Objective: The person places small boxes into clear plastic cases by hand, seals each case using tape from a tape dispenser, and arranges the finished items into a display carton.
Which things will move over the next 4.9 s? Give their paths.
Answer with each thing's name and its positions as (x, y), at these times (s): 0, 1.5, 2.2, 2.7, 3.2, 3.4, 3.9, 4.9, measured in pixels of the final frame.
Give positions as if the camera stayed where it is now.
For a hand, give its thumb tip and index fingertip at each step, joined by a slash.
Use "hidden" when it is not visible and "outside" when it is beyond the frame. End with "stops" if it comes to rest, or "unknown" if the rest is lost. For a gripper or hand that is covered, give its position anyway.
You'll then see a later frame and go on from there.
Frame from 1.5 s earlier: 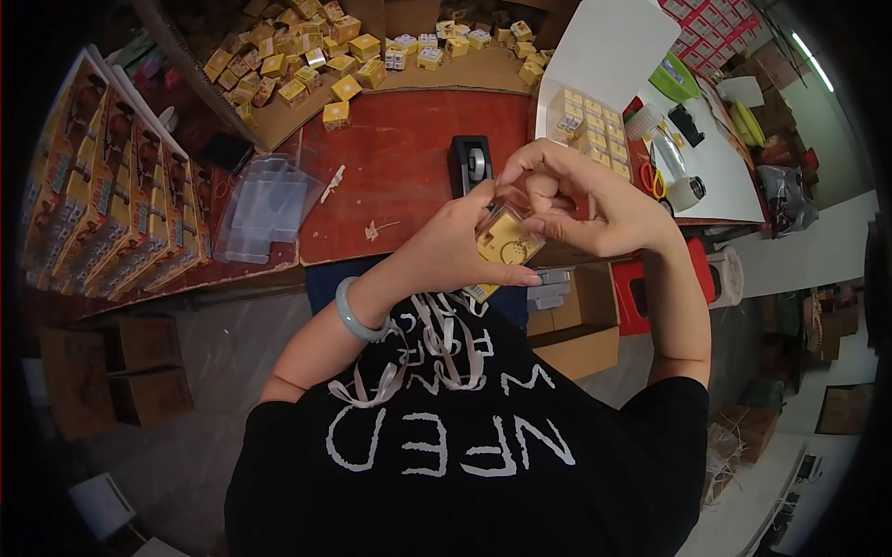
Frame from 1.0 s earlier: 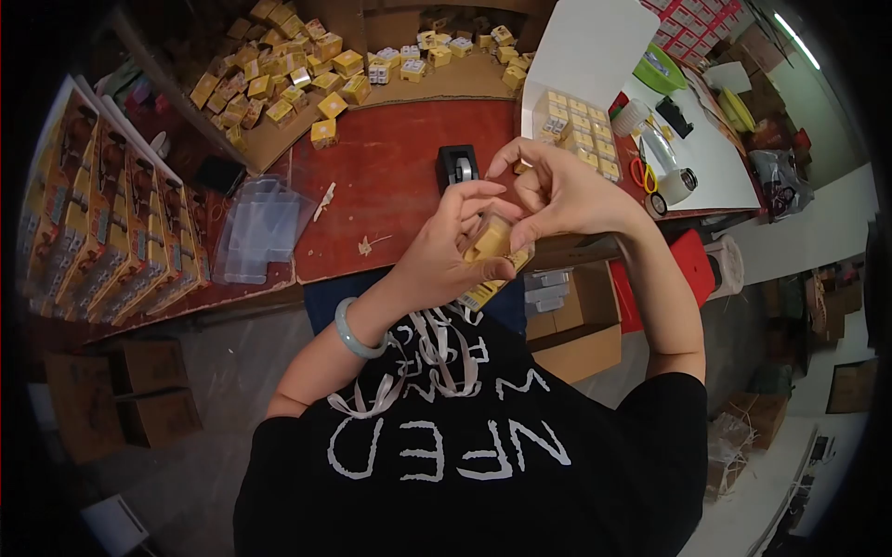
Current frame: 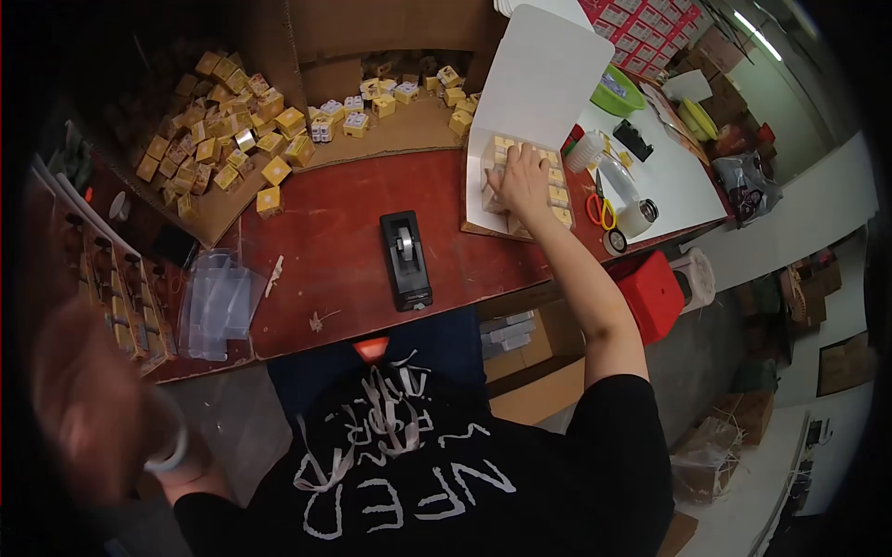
clear plastic case: hidden hidden hidden (218, 288) (223, 284) (290, 302) (305, 315) (252, 288)
left hand: (243, 290)/(175, 150) (383, 358)/(366, 30) (252, 362)/(194, 290) (262, 309)/(218, 275) (223, 282)/(219, 264) (296, 326)/(260, 276) (331, 357)/(291, 302) (285, 311)/(223, 266)

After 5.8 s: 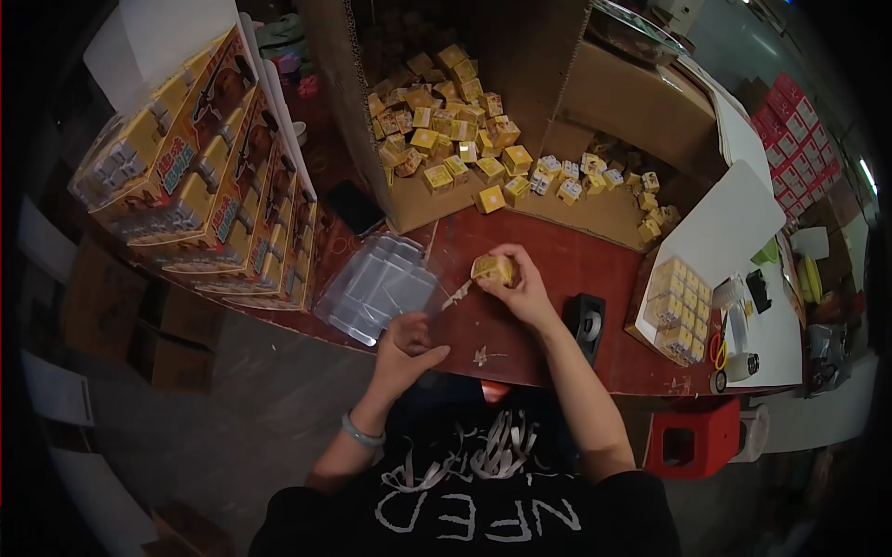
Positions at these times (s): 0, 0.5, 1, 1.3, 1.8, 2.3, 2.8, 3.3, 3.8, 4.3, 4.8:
clear plastic case: (421, 323) (442, 340) (445, 340) (449, 338) (488, 361) (510, 364) (530, 388) (537, 387) (537, 386) (562, 393) (548, 382)
small yellow box: (492, 272) (496, 330) (504, 328) (507, 323) (504, 355) (511, 360) (531, 390) (539, 387) (538, 388) (564, 393) (548, 381)
left hand: (446, 356)/(422, 315) (465, 361)/(432, 324) (466, 363)/(434, 325) (469, 363)/(437, 326) (503, 373)/(474, 330) (534, 382)/(501, 328) (547, 405)/(527, 363) (549, 402)/(520, 354) (551, 403)/(523, 353) (573, 404)/(574, 377) (546, 400)/(557, 394)
right hand: (480, 285)/(490, 254) (492, 343)/(499, 316) (488, 337)/(514, 310) (500, 335)/(516, 303) (524, 370)/(514, 344) (534, 383)/(527, 366) (543, 374)/(533, 352) (548, 392)/(547, 367) (554, 390)/(544, 372) (594, 379)/(600, 383) (592, 364)/(588, 368)

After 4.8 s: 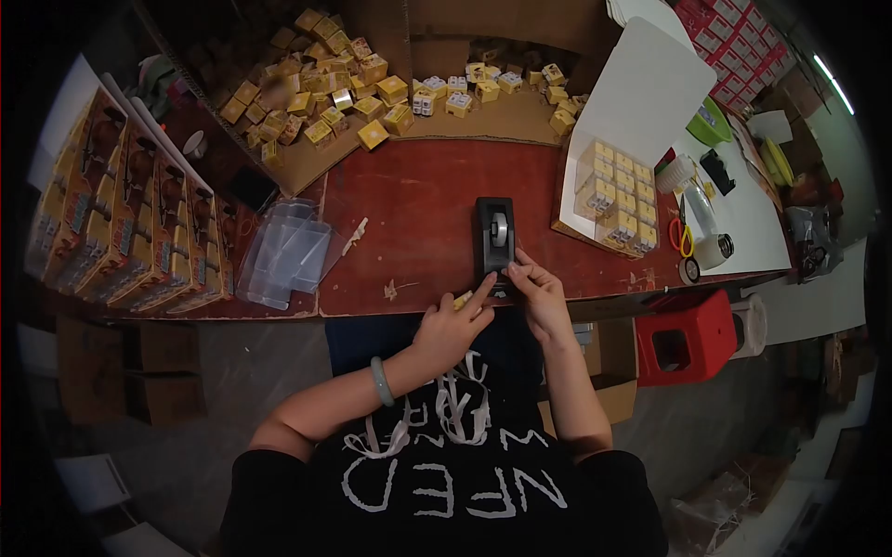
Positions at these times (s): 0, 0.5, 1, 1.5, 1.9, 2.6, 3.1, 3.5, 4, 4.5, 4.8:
clear plastic case: (464, 302) (478, 310) (490, 322) (495, 325) (450, 270) (423, 266) (397, 261) (421, 282) (417, 273) (418, 256) (418, 263)
small yellow box: (463, 301) (478, 309) (488, 324) (492, 323) (430, 253) (417, 268) (392, 263) (415, 284) (413, 277) (411, 268) hidden
small yellow box with white top: (459, 104) (459, 104) (459, 104) (459, 104) (459, 104) (459, 104) (465, 114) (493, 163) (494, 162) (420, 245) (418, 260)
left hand: (469, 323)/(478, 313) (491, 324)/(482, 296) (507, 357)/(495, 295) (510, 333)/(501, 282) (426, 264)/(407, 221) (446, 277)/(424, 243) (419, 273)/(395, 241) (442, 294)/(418, 259) (445, 286)/(413, 248) (446, 271)/(402, 236) (459, 275)/(404, 235)
right hand: (509, 271)/(506, 277) (523, 306)/(521, 304) (512, 325)/(487, 275) (499, 296)/(490, 256) (510, 309)/(493, 266) (436, 194)/(431, 191) (465, 123)/(465, 103) (484, 155)/(489, 157) (484, 167)/(496, 146) (420, 268)/(418, 219) (560, 555)/(570, 496)

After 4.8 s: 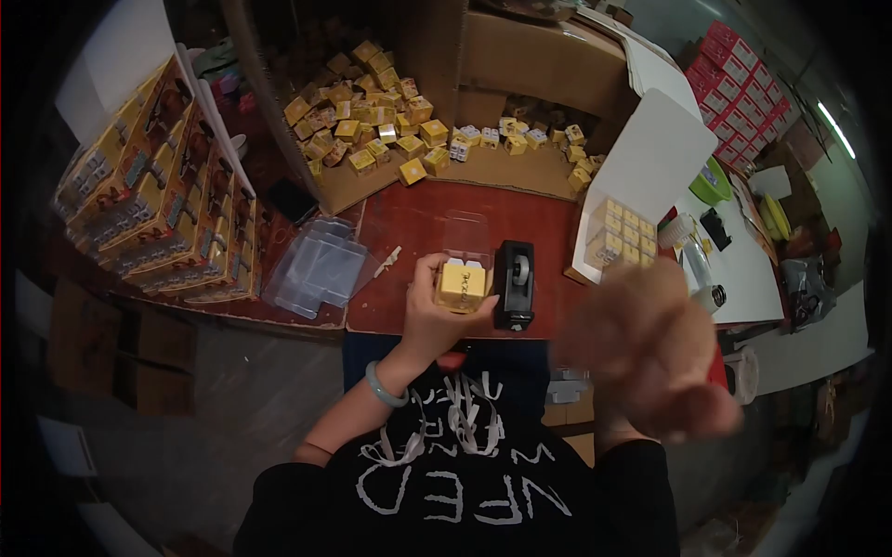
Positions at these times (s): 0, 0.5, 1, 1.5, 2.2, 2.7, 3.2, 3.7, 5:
clear plastic case: (461, 285) (464, 290) (467, 290) (456, 296) (481, 329) (486, 321) (491, 325) (492, 341) (528, 345)
small yellow box with white top: (461, 283) (464, 289) (467, 287) (456, 294) (481, 328) (486, 321) (491, 325) hidden (527, 347)
left hand: (494, 299)/(453, 260) (497, 307)/(459, 264) (499, 310)/(456, 257) (495, 317)/(435, 265) (500, 344)/(478, 304) (508, 340)/(464, 285) (517, 342)/(482, 291) (501, 354)/(500, 344) (541, 378)/(534, 325)

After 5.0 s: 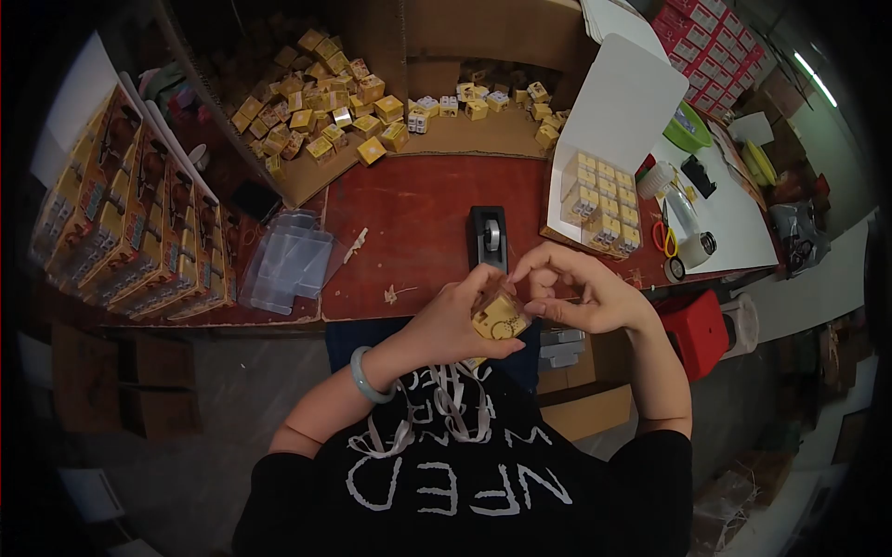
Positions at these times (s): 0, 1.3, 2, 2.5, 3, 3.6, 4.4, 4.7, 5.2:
clear plastic case: (499, 313) (582, 165) (571, 171) (566, 167) stops
small yellow box with white top: (499, 316) (588, 157) (576, 161) hidden hidden hidden hidden hidden hidden
left hand: (518, 347)/(505, 291) (567, 273)/(569, 234) (548, 270)/(555, 241) (545, 271)/(553, 242) (538, 176)/(529, 145) (526, 275)/(533, 248) (424, 344)/(414, 332) (335, 259)/(303, 229) (339, 271)/(300, 229)
right hand: (535, 311)/(514, 279) (589, 165)/(584, 142) (572, 163)/(564, 145) (567, 169)/(567, 159) (567, 191)/(543, 156) (530, 272)/(524, 246) (427, 371)/(421, 358) (445, 316)/(437, 311) (428, 336)/(420, 346)

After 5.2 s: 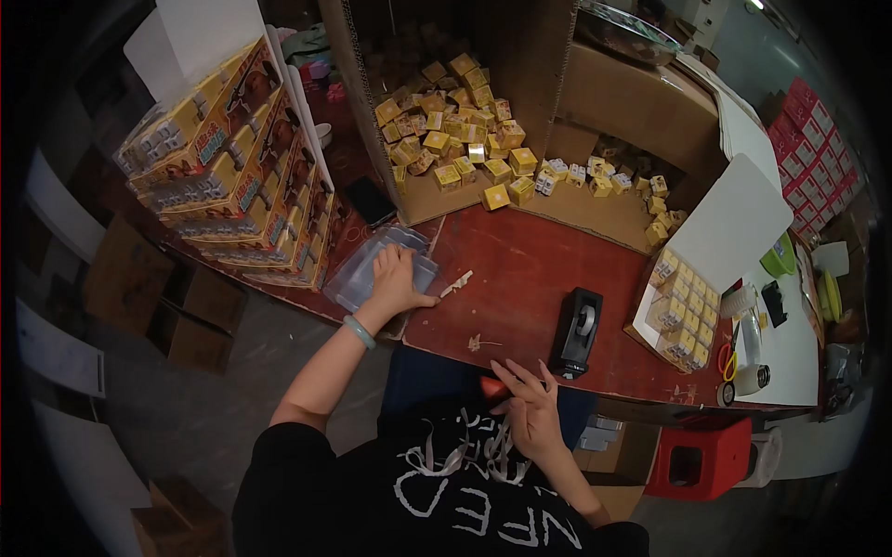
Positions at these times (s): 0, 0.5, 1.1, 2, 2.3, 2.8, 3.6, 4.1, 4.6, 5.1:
clear plastic case: (394, 267) (408, 261) (526, 349) (513, 336) (485, 316) (485, 307) (413, 270) (417, 298) (407, 317) (394, 320)
small yellow box: (496, 198) (496, 198) (496, 198) (496, 198) (496, 198) (496, 198) (496, 187) (510, 242) (461, 304) (448, 295)
left hand: (434, 303)/(410, 250) (429, 291)/(411, 233) (493, 363)/(500, 293) (491, 349)/(491, 323) (490, 344)/(479, 290) (503, 345)/(481, 293) (444, 302)/(408, 262) (448, 322)/(415, 277) (441, 330)/(406, 287) (425, 336)/(391, 298)
right hand: (507, 399)/(493, 404) (495, 405)/(492, 390) (548, 342)/(562, 297) (597, 411)/(615, 370) outside outside (488, 215)/(490, 190) (502, 240)/(510, 232) (516, 274)/(515, 263) (453, 314)/(472, 277)

